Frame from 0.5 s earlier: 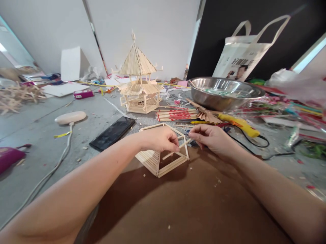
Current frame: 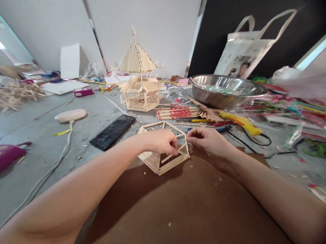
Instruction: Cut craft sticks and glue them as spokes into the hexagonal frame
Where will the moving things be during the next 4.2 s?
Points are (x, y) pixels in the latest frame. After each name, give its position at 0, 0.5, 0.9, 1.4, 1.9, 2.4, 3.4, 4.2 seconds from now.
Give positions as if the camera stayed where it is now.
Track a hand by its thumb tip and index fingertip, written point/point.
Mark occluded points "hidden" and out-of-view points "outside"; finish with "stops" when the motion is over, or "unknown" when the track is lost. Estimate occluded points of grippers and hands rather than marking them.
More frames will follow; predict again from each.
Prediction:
thin wooden craft stick: (175, 152) (173, 156) (173, 157) (172, 159) (171, 160) (171, 161) (182, 143) (178, 126)
left hand: (177, 154)/(175, 154) (175, 156)/(172, 159) (174, 158)/(171, 160) (173, 159)/(171, 162) (173, 159)/(170, 163) (173, 160)/(170, 163) (182, 147)/(179, 150) (180, 127)/(176, 134)
right hand: (186, 140)/(188, 140) (185, 142)/(185, 142) (185, 143)/(185, 144) (185, 145)/(184, 148) (185, 151)/(181, 152) (185, 154)/(182, 157) (188, 145)/(187, 148) (209, 125)/(214, 130)

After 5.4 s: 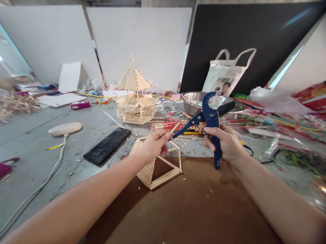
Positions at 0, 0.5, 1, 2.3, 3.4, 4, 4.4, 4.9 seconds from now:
thin wooden craft stick: (169, 134) (172, 134) (169, 131) (173, 139) (173, 140) (173, 141) (171, 139) (169, 139)
blue pipe cutter: (210, 121) (214, 124) (193, 130) (184, 142) (185, 143) (185, 143) (183, 142) (187, 136)
left hand: (172, 134)/(172, 139) (175, 134)/(175, 141) (171, 131)/(171, 138) (177, 140)/(171, 150) (177, 141)/(181, 144) (178, 141)/(182, 145) (176, 139)/(176, 146) (173, 141)/(171, 145)
right hand: (205, 128)/(206, 130) (206, 133)/(191, 128) (194, 141)/(192, 130) (187, 151)/(184, 142) (187, 152)/(185, 145) (188, 152)/(187, 148) (188, 150)/(186, 146) (188, 143)/(196, 139)

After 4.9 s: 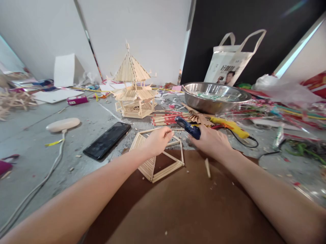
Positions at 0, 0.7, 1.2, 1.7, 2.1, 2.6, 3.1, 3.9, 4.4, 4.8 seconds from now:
thin wooden craft stick: (171, 131) (149, 122) hidden hidden hidden hidden hidden hidden hidden hidden
blue pipe cutter: (190, 128) (195, 132) (195, 134) (195, 134) (195, 134) (195, 134) (195, 134) (195, 134) (195, 134) (203, 138)
left hand: (174, 134)/(173, 138) (149, 126)/(149, 124) (124, 135)/(123, 126) (122, 138)/(118, 128) (126, 133)/(116, 126) (178, 156)/(172, 153) (170, 148)/(165, 149) (235, 239)/(232, 217) outside/(236, 223) outside/(235, 223)
right hand: (190, 136)/(198, 131) (192, 135)/(202, 128) (193, 133)/(199, 127) (193, 133)/(198, 127) (192, 133)/(198, 127) (192, 133)/(198, 126) (202, 123)/(203, 129) (195, 122)/(198, 128) (212, 126)/(214, 130) (209, 144)/(211, 141)

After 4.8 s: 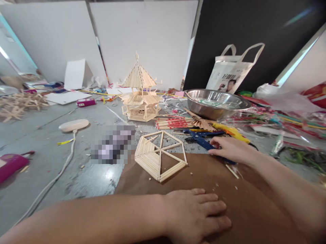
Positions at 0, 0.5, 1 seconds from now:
blue pipe cutter: (205, 142) (211, 132) (209, 120)
left hand: outside/(234, 222) outside/(225, 221) outside/(227, 223)
right hand: (210, 149)/(212, 146) (215, 135)/(215, 135) (214, 128)/(215, 125)

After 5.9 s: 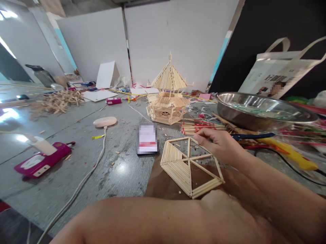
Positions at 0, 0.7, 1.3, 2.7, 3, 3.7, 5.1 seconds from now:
thin wooden craft stick: hidden (254, 199) (238, 176) (220, 148) (221, 150) (205, 176) (199, 186)
hexagonal stick frame: (190, 165) (191, 163) (189, 158) (201, 172) stops
left hand: (267, 239)/(251, 228) (245, 200)/(237, 194) (239, 177)/(227, 174) (208, 139)/(204, 140) (220, 151)/(217, 155) (212, 178)/(207, 177) (201, 188)/(195, 185)
right hand: (196, 137)/(197, 143) (208, 162)/(201, 159) (212, 168)/(207, 167) (235, 141)/(235, 151) (225, 148)/(225, 155) (219, 173)/(218, 176) (216, 177)/(210, 177)

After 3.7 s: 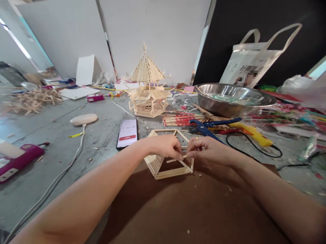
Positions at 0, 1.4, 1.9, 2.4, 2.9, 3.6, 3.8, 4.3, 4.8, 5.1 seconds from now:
thin wooden craft stick: (177, 159) (173, 169) (172, 169) (172, 169) (172, 170) (172, 169) (172, 169) (172, 169) (172, 167) (178, 149)
yellow hot glue gun: (251, 132) (251, 132) (251, 132) (251, 132) (251, 132) (251, 132) (251, 132) (247, 127) (253, 117) (257, 110)
left hand: (182, 160)/(180, 160) (173, 170)/(170, 169) (174, 170)/(169, 169) (175, 171)/(169, 169) (174, 171)/(171, 169) (176, 172)/(170, 170) (176, 172)/(171, 169) (174, 172)/(170, 170) (175, 169)/(170, 168) (181, 149)/(176, 151)
right hand: (188, 155)/(189, 158) (187, 160)/(184, 161) (185, 164)/(185, 165) (183, 166)/(186, 166) (183, 166)/(186, 166) (211, 133)/(217, 135) (218, 128)/(222, 132) (240, 128)/(256, 129) unknown

